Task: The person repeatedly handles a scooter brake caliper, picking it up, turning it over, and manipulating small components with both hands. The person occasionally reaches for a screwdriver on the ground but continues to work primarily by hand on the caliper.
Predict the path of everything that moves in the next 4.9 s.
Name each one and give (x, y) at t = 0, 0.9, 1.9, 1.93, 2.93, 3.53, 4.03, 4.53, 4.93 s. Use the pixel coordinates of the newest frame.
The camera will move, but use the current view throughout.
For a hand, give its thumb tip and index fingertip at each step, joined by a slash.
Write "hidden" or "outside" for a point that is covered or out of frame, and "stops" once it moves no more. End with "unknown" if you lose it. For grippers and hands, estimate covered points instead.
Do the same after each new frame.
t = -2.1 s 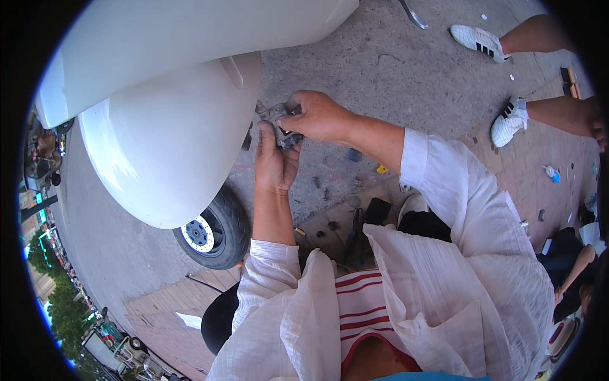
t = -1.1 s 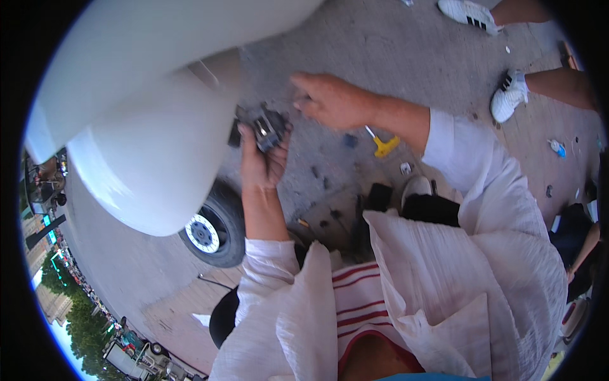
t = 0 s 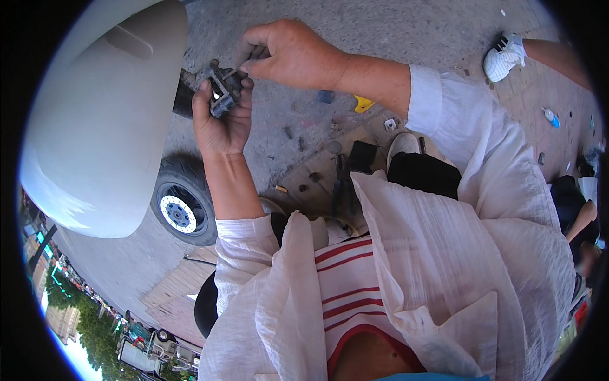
left hand: (203, 84)/(219, 67) (206, 86)/(218, 68) (209, 85)/(221, 72) (209, 84)/(221, 73) (219, 87)/(224, 73) (212, 90)/(221, 72) (211, 91)/(220, 70) (206, 89)/(221, 71) (205, 88)/(219, 74)
right hand: (251, 70)/(247, 62) (251, 74)/(253, 64) (242, 73)/(241, 68) (241, 73)/(240, 68) (242, 71)/(246, 68) (229, 68)/(246, 74) (236, 70)/(247, 68) (235, 69)/(252, 71) (237, 74)/(249, 75)

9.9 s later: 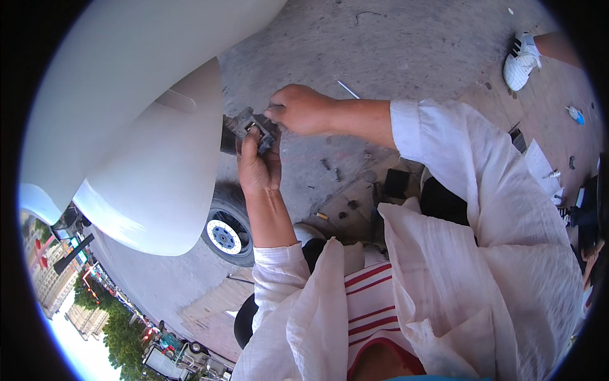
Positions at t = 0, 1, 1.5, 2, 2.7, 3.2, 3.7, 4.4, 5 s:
left hand: (252, 131)/(249, 119) (246, 133)/(252, 120) (245, 135)/(249, 121) (246, 137)/(246, 124) (276, 152)/(242, 152) (270, 146)/(247, 141) (271, 150)/(243, 145) (272, 150)/(246, 141) (276, 147)/(243, 144)
right hand: (266, 114)/(277, 118) (270, 113)/(277, 116) (265, 114)/(279, 123) (262, 109)/(276, 109) (249, 110)/(251, 129) (246, 108)/(249, 129) (250, 105)/(249, 124) (259, 103)/(252, 121) (263, 107)/(252, 125)

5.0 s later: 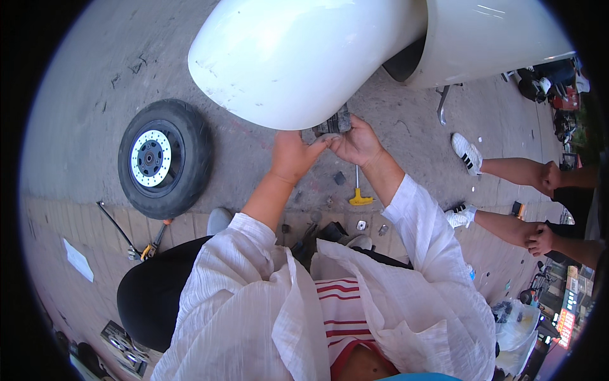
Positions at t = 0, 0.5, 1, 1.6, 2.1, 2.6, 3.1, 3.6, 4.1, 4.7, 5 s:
grey metal brake caliper: (333, 120) (331, 120) (329, 119) (314, 113) (309, 116) (307, 119) (316, 119) stops
left hand: (329, 139)/(311, 111) (329, 138)/(311, 113) (340, 141)/(309, 109) (294, 104)/(304, 97) (302, 109)/(324, 113) (294, 108)/(321, 114) (298, 106)/(324, 111) (305, 109)/(330, 113) (311, 108)/(333, 111) (308, 97)/(331, 105) (303, 98)/(327, 105)
right hand: (341, 110)/(323, 109) (341, 107)/(322, 107) (344, 105)/(324, 108) (327, 112)/(320, 113) (294, 160)/(292, 155) (347, 136)/(347, 128) (349, 133)/(349, 130) (358, 133)/(362, 130) (347, 131)/(349, 126) (342, 129)/(343, 123) (340, 128)/(343, 122)

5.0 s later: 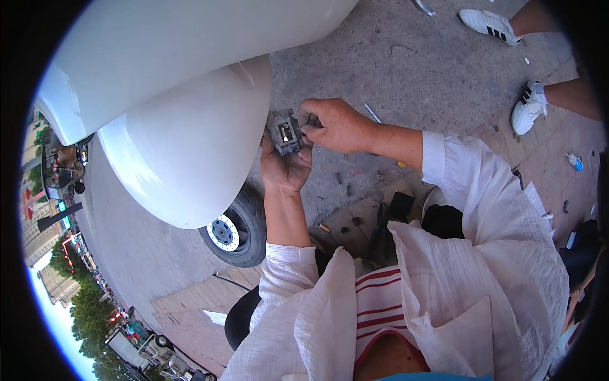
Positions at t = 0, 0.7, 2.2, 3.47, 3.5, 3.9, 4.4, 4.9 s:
left hand: (265, 130)/(287, 117) (270, 134)/(284, 122) (272, 134)/(295, 134) (274, 128)/(297, 123) stops
right hand: (308, 131)/(307, 121) (306, 127)/(306, 119) (304, 106)/(301, 124) (299, 123)/(302, 118) (298, 124)/(299, 118) (293, 126)/(290, 117) (290, 127)/(285, 122) (302, 132)/(291, 123)

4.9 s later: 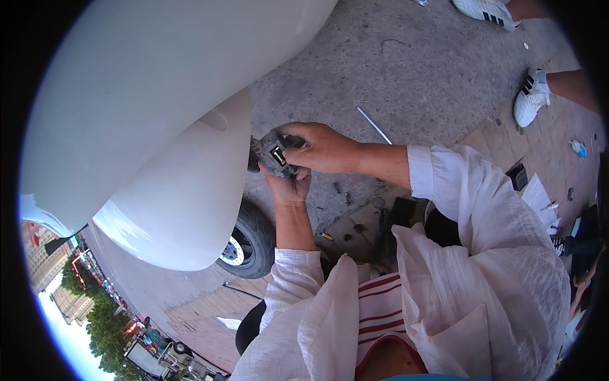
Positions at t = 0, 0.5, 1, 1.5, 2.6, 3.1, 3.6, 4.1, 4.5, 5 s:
grey metal brake caliper: (277, 154) (278, 156) (276, 156) (275, 157) (283, 149) (291, 142) (302, 132) (311, 131) (300, 148) (299, 141)
dark brake pad: hidden hidden hidden hidden (291, 178) (282, 183) (278, 182) (290, 182) (294, 181) (306, 175)
left hand: (263, 149)/(283, 139) (273, 149)/(288, 142) (269, 150)/(284, 144) (255, 150)/(281, 139) (268, 164)/(284, 153) (271, 183)/(269, 172) (277, 182)/(279, 172) (288, 178)/(291, 179) (290, 176)/(291, 177) (303, 172)/(298, 168)
right hand: (292, 154)/(280, 144) (302, 149)/(295, 136) (297, 150)/(299, 146) (294, 150)/(297, 146) (282, 129)/(289, 143) (284, 118)/(279, 144) (289, 113)/(280, 136) (298, 110)/(287, 135) (298, 110)/(289, 129) (302, 107)/(294, 122)

